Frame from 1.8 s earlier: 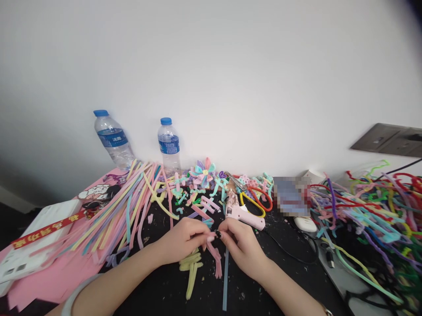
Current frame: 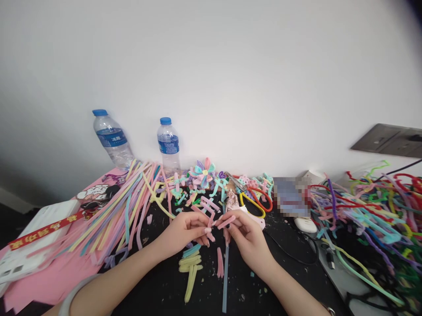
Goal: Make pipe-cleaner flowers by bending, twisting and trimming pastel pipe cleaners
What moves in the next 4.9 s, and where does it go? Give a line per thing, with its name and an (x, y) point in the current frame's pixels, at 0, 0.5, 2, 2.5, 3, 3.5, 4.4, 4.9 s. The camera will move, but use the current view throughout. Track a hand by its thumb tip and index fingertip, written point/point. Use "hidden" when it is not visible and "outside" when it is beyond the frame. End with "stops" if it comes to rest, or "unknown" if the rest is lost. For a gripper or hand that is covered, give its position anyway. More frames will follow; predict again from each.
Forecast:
short pink pipe cleaner: (226, 222) (217, 242) (216, 230) (213, 236) (213, 232) (215, 225) (216, 227) (218, 227)
left hand: (213, 229)/(212, 231) (217, 234)/(215, 236) (211, 225)/(209, 226) (214, 239)/(216, 231) (212, 231)/(207, 232) (209, 223)/(208, 224) (210, 225)/(204, 232) (209, 220)/(201, 229)
right hand: (228, 222)/(222, 222) (221, 232)/(219, 236) (220, 233)/(211, 237) (221, 237)/(215, 243) (220, 231)/(212, 232) (223, 227)/(213, 222) (226, 225)/(224, 227) (230, 222)/(226, 226)

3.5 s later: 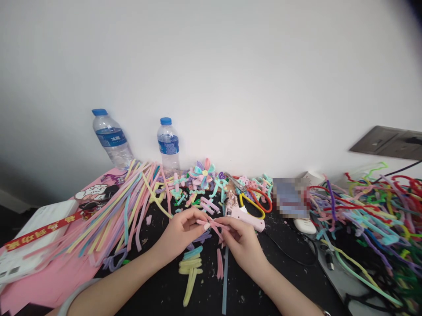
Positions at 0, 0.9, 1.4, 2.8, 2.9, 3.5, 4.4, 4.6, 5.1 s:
short pink pipe cleaner: (210, 226) (211, 227) (212, 225) (212, 234) (213, 232) (212, 233) (211, 229) (213, 235) (214, 234)
short pink pipe cleaner: (215, 226) (216, 228) (218, 228) (214, 234) (217, 232) (216, 232) (215, 229) (218, 235) (219, 236)
left hand: (209, 224)/(208, 225) (210, 226)/(204, 233) (209, 221)/(201, 230) (210, 235)/(216, 235) (210, 233)/(215, 237) (209, 231)/(212, 238) (208, 227)/(206, 238) (210, 233)/(207, 244) (208, 232)/(211, 236)
right hand: (223, 228)/(213, 223) (226, 226)/(224, 228) (230, 223)/(226, 227) (220, 235)/(215, 236) (220, 232)/(216, 230) (222, 229)/(220, 228) (219, 234)/(215, 233) (219, 233)/(214, 231) (221, 233)/(216, 236)

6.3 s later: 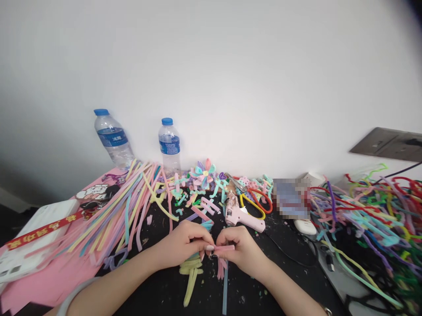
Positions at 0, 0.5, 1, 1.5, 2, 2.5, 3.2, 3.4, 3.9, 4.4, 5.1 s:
short pink pipe cleaner: (218, 249) (218, 243) (219, 240) (216, 241) (218, 237) (214, 230) (216, 237) (214, 227) (210, 227) (208, 228) (206, 238)
short pink pipe cleaner: (223, 249) (222, 246) (224, 243) (221, 243) (221, 234) (220, 235) (220, 232) (218, 226) (211, 228) (211, 230) (209, 242)
left hand: (214, 245)/(214, 256) (210, 240)/(209, 252) (209, 241)/(218, 245) (211, 236)/(214, 246) (211, 237)/(213, 248) (211, 231)/(209, 242) (212, 239)/(212, 251) (212, 227)/(214, 233) (212, 228)/(215, 228) (210, 225)/(214, 226) (211, 228)/(207, 236)
right hand: (210, 255)/(220, 257) (213, 239)/(218, 253) (216, 230)/(229, 253) (219, 241)/(216, 238) (217, 234)/(223, 251) (223, 228)/(220, 214) (216, 233)/(220, 250) (223, 223)/(223, 228) (218, 235)/(214, 227) (221, 233)/(214, 233) (218, 234)/(219, 245)

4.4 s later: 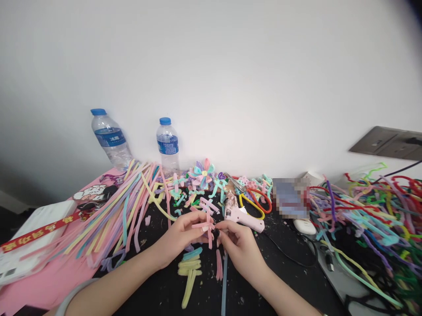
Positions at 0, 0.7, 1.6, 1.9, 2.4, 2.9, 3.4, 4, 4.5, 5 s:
short pink pipe cleaner: (207, 228) (205, 239) (212, 239) (208, 229) (212, 231) (212, 232) (213, 234) (213, 238) (214, 240) (212, 230)
short pink pipe cleaner: (210, 231) (207, 242) (214, 240) (210, 231) (214, 232) (215, 233) (215, 236) (215, 239) (217, 242) (215, 230)
left hand: (209, 225)/(213, 226) (209, 228)/(205, 236) (215, 236)/(211, 240) (210, 223)/(207, 228) (213, 226)/(211, 230) (214, 228)/(214, 230) (214, 233)/(214, 240) (215, 238)/(211, 246) (215, 242)/(208, 251) (213, 231)/(211, 242)
right hand: (220, 233)/(213, 234) (217, 235)/(218, 245) (222, 227)/(227, 242) (216, 238)/(221, 234) (225, 230)/(224, 241) (225, 225)/(227, 237) (222, 229)/(221, 238) (219, 232)/(220, 240) (221, 229)/(224, 238) (218, 227)/(223, 234)

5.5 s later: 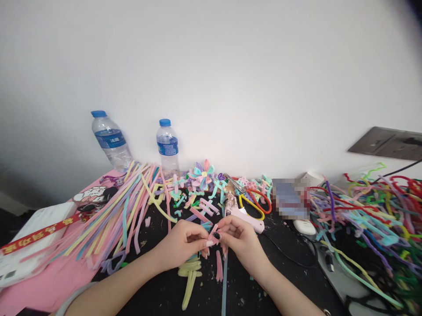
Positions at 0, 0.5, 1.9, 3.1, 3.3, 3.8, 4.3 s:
left hand: (213, 240)/(212, 253) (213, 242)/(209, 253) (211, 236)/(210, 242) (211, 239)/(205, 251) (211, 242)/(207, 253) (210, 239)/(206, 253) (219, 259)/(212, 278)
right hand: (216, 231)/(217, 229) (219, 230)/(216, 233) (217, 230)/(219, 238) (218, 235)/(222, 251) (218, 235)/(221, 249) (218, 234)/(223, 248) (217, 249)/(227, 264)

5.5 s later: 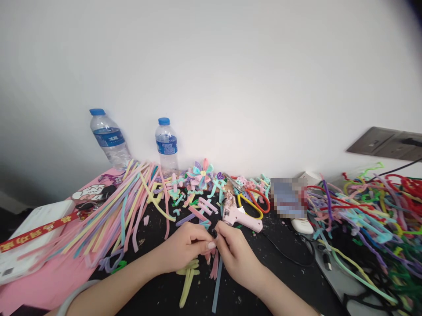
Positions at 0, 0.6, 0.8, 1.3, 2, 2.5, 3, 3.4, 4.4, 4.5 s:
short pink pipe cleaner: (212, 241) (214, 241) (215, 241) (213, 243) (213, 233) (212, 230) (213, 233) (213, 232) (210, 228) (209, 228)
short pink pipe cleaner: (214, 241) (215, 241) (216, 241) (214, 243) (214, 233) (215, 230) (215, 233) (214, 232) (212, 229) (210, 230)
left hand: (216, 243)/(208, 262) (211, 271)/(202, 288) (215, 239)/(209, 257) (212, 242)/(205, 259) (211, 233)/(213, 240) (210, 224)/(209, 238) (216, 234)/(211, 244) (215, 231)/(209, 244) (207, 224)/(201, 242) (206, 223)/(199, 238)
right hand: (217, 234)/(224, 247) (215, 266)/(218, 282) (218, 232)/(227, 246) (214, 237)/(221, 249) (216, 228)/(224, 245) (223, 226)/(228, 240) (220, 228)/(222, 240) (220, 228)/(221, 240) (218, 230)/(218, 241) (217, 231)/(218, 244)

